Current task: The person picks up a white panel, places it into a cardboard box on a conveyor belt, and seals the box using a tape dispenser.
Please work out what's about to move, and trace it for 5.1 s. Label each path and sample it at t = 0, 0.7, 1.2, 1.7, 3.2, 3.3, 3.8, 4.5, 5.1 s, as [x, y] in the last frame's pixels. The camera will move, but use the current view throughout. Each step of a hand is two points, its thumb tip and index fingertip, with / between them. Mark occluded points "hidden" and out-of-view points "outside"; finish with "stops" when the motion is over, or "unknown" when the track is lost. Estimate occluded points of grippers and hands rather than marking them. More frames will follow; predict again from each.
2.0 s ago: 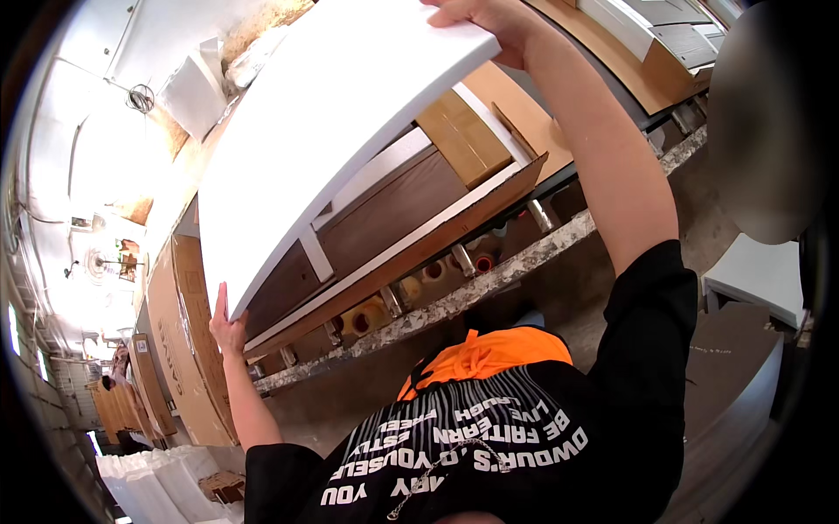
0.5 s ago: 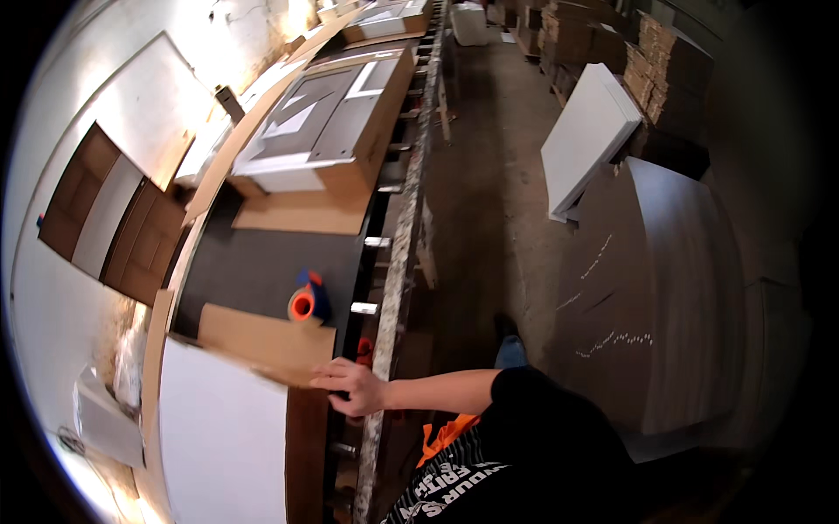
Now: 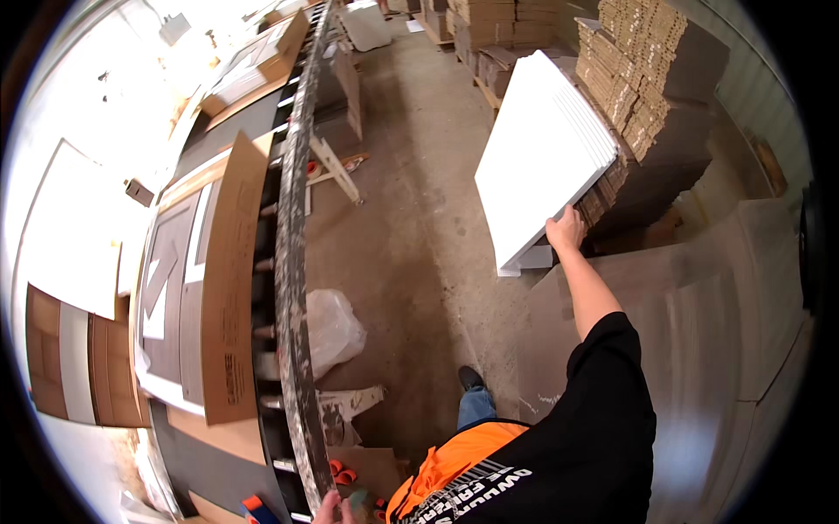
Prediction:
white foam panel: [535, 157] [544, 137] [523, 143] [495, 32] [186, 251] [177, 253] [170, 249] [188, 126] [196, 234]
white foam panel: hidden [551, 115] [530, 112] [482, 4] [194, 252] [183, 260] [183, 265] [193, 111] [230, 77]
left hand: [345, 502]/[332, 490] [342, 303]/[335, 291] [412, 215]/[406, 207] [466, 102]/[475, 122] [221, 324]/[215, 317] [225, 327]/[219, 325] [217, 322]/[217, 327] [225, 92]/[215, 102] [251, 197]/[227, 194]
right hand: [551, 220]/[566, 206] [577, 161]/[604, 145] [555, 176]/[572, 168] [578, 89]/[582, 85] [247, 141]/[238, 161] [231, 153]/[226, 172] [213, 172]/[212, 180] [238, 74]/[240, 77] [260, 45]/[264, 35]

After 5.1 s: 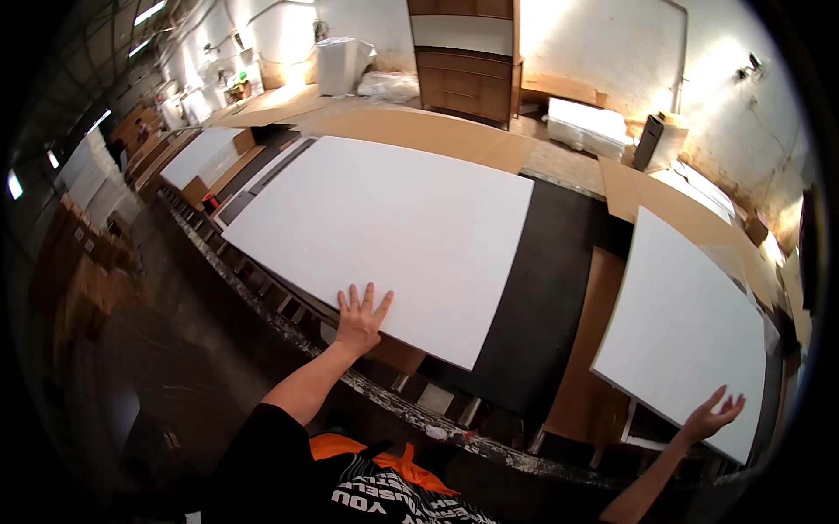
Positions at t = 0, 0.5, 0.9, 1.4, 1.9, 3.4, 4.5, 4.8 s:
white foam panel: [393, 236] [341, 208] [362, 199] [315, 193] stops
GARVEE cardboard box: [207, 168] [207, 168] [207, 168] [207, 168] [207, 168] [207, 168] [207, 168] [237, 191]
orange and blue tape dispenser: [210, 203] [210, 203] [210, 203] [210, 203] [227, 199] [196, 186] stops
left hand: [377, 323]/[394, 294] [324, 309]/[312, 260] [232, 332]/[224, 306] [184, 316]/[185, 310] [152, 277]/[151, 275] [172, 188]/[181, 171] [181, 186]/[187, 177] [179, 185]/[183, 178]
right hand: [718, 395]/[734, 404] [434, 285]/[451, 267] [417, 275]/[434, 260] [205, 259]/[200, 247] [227, 217]/[229, 203] [191, 186]/[200, 177] [229, 142]/[237, 140] [294, 126]/[300, 131]

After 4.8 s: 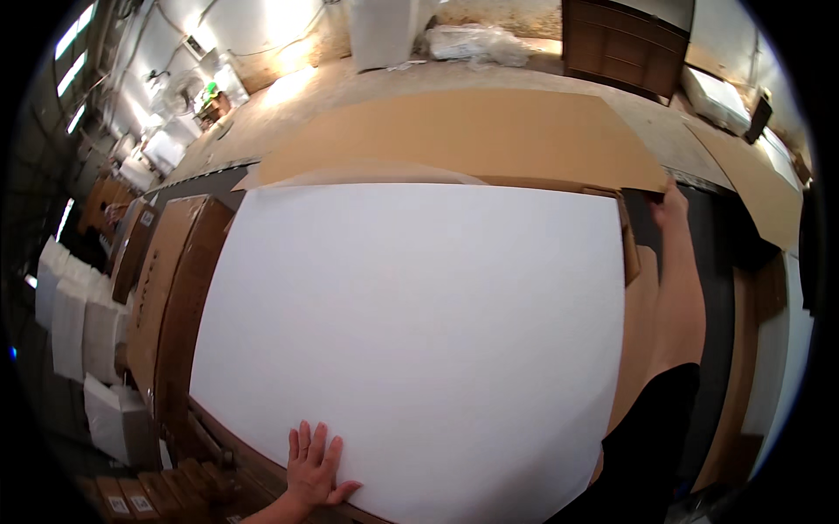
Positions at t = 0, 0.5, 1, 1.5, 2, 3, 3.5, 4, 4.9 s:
GARVEE cardboard box: [419, 321] [413, 285] [406, 280] [428, 308] [440, 303] [473, 328] [464, 333] [418, 292] [418, 292]
orange and blue tape dispenser: [637, 505] [637, 505] [637, 505] [637, 505] [637, 505] [637, 505] [637, 505] [630, 475] outside
left hand: [359, 476]/[333, 437] [369, 470]/[345, 432] [366, 449]/[347, 413] outside [337, 488]/[370, 471] [429, 119]/[427, 117] [424, 269]/[439, 226] [365, 493]/[411, 479] [372, 486]/[410, 494]
right hand: [669, 176]/[663, 184] [664, 149]/[668, 159] [663, 303]/[673, 293] [471, 506]/[498, 468] [448, 501]/[474, 474] outside/[443, 507] [431, 523]/[437, 518] [620, 478]/[635, 471] outside

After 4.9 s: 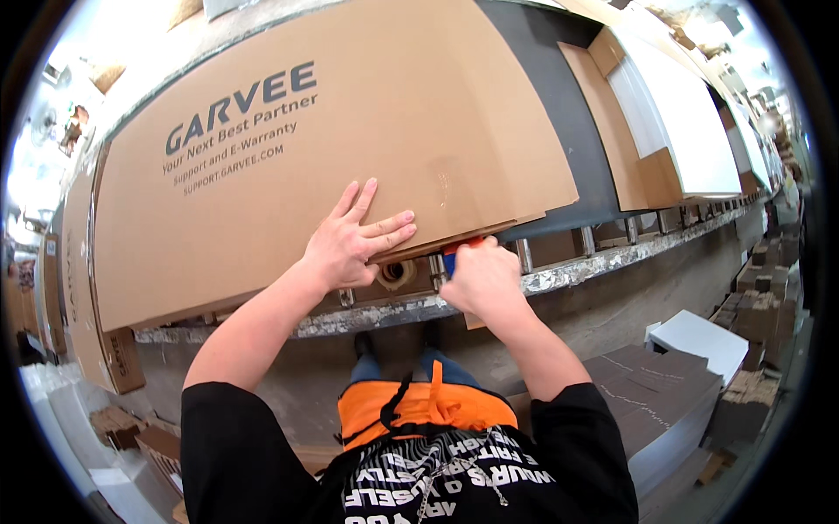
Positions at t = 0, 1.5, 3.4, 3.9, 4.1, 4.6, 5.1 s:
orange and blue tape dispenser: [464, 265] [271, 264] [170, 353] [181, 354] [207, 338] [167, 370] [180, 367]
left hand: [371, 261]/[411, 228] [242, 298]/[242, 275] [157, 320]/[141, 296] [156, 318]/[145, 303] [153, 314]/[141, 297] [142, 354]/[147, 354] [136, 357]/[157, 342]
right hand: [454, 286]/[464, 265] [251, 246]/[266, 222] [157, 354]/[164, 338] [168, 359]/[179, 348] [187, 351]/[191, 339] [171, 389]/[137, 382] [185, 384]/[142, 380]

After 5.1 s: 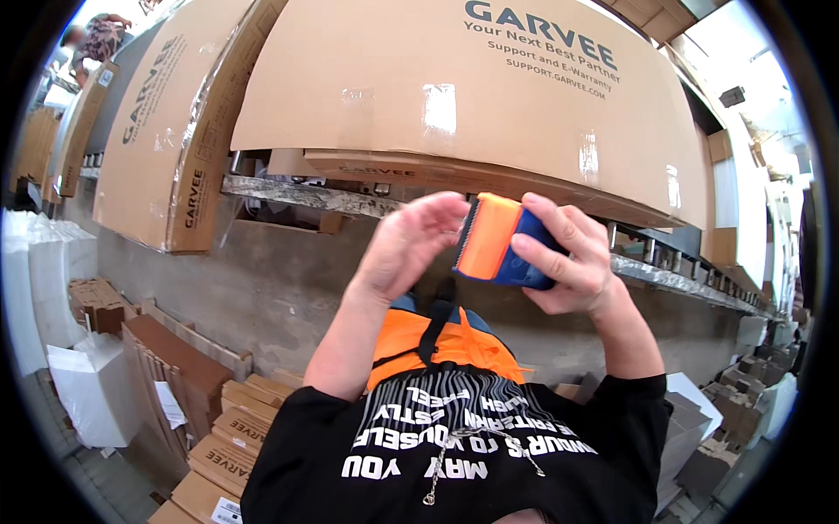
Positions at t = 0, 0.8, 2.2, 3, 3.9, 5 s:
GARVEE cardboard box: [478, 92] [478, 92] [478, 92] [478, 92] [469, 89] [475, 139]
orange and blue tape dispenser: [509, 242] [479, 165] [536, 198] [692, 232] [649, 328] [649, 328]
left hand: [404, 203]/[455, 197] [285, 148]/[283, 153] [349, 144]/[323, 115] [635, 214]/[643, 176] [563, 150]/[532, 121] [470, 219]/[443, 204]
right hand: [530, 266]/[513, 240] [550, 210]/[508, 179] [548, 218]/[542, 198] [666, 244]/[655, 223] [614, 68]/[615, 62] [653, 139]/[648, 136]

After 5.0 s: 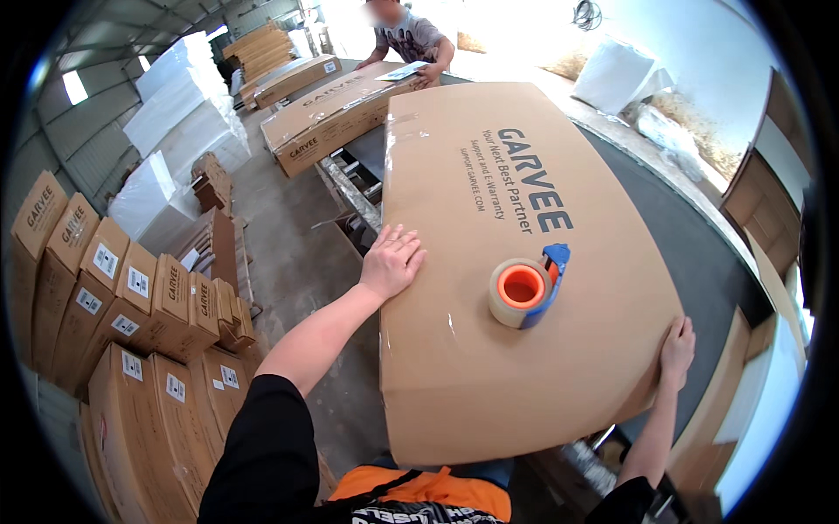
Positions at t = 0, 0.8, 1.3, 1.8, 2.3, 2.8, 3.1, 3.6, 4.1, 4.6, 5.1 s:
GARVEE cardboard box: [511, 262] [480, 275] [462, 245] [471, 233] [452, 225] stops
orange and blue tape dispenser: [528, 288] [528, 288] [528, 288] [528, 288] [446, 262] [439, 442] [434, 428] [364, 249] [331, 339] [505, 439] [352, 340]
left hand: [426, 263]/[419, 245] [337, 352]/[341, 341] [341, 289]/[337, 251] [421, 374]/[458, 340] [430, 367]/[466, 335] [420, 359]/[480, 347] [408, 341]/[465, 327] [312, 268]/[335, 225] [306, 257]/[326, 224] [290, 247]/[311, 215] [404, 383]/[414, 387]
right hand: [681, 318]/[682, 319] [501, 457]/[540, 462] [500, 444]/[501, 434] [516, 428]/[523, 430] [414, 252]/[446, 239] [414, 429]/[437, 428] [415, 418]/[432, 415] [314, 220]/[336, 220] [304, 332]/[321, 326] [504, 434]/[519, 411] [350, 344]/[389, 350]

